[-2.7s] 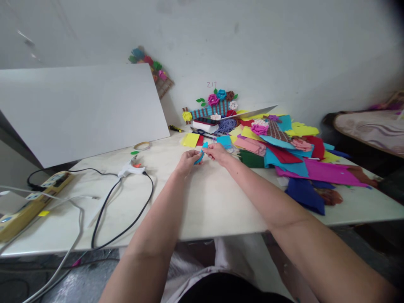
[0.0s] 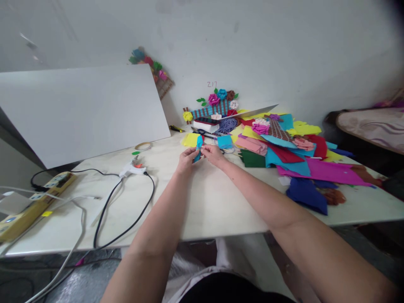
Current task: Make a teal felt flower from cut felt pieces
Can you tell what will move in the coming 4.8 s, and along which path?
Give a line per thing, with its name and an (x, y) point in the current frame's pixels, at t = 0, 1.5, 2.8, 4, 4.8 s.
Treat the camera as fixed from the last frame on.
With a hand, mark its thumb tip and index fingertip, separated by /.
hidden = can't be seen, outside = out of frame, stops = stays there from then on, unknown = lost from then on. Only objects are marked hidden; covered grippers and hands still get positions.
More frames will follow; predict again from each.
right hand: (200, 150)/(201, 155) (207, 146)/(207, 144) (201, 154)/(202, 155) (203, 154)/(202, 155) (204, 154)/(201, 154)

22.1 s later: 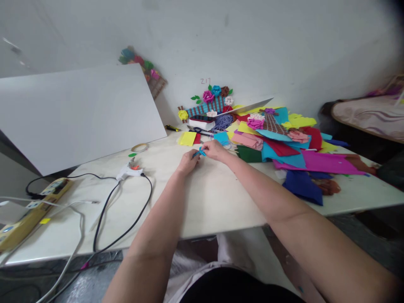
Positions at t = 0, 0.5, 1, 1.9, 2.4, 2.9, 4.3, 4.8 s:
folded teal craft piece: (200, 152) (198, 152) (199, 151) (200, 151) (199, 151) (197, 150) (190, 144) (195, 146)
left hand: (198, 156)/(200, 156) (196, 155)/(199, 155) (198, 153)/(198, 157) (198, 153)/(199, 158) (198, 152)/(198, 159) (197, 155)/(199, 153) (196, 149)/(195, 147) (191, 145)/(183, 140)
right hand: (203, 151)/(201, 152) (201, 151)/(199, 150) (201, 150)/(199, 150) (202, 150)/(200, 152) (202, 150)/(200, 152) (200, 150)/(200, 150) (195, 150)/(194, 150) (200, 147)/(199, 146)

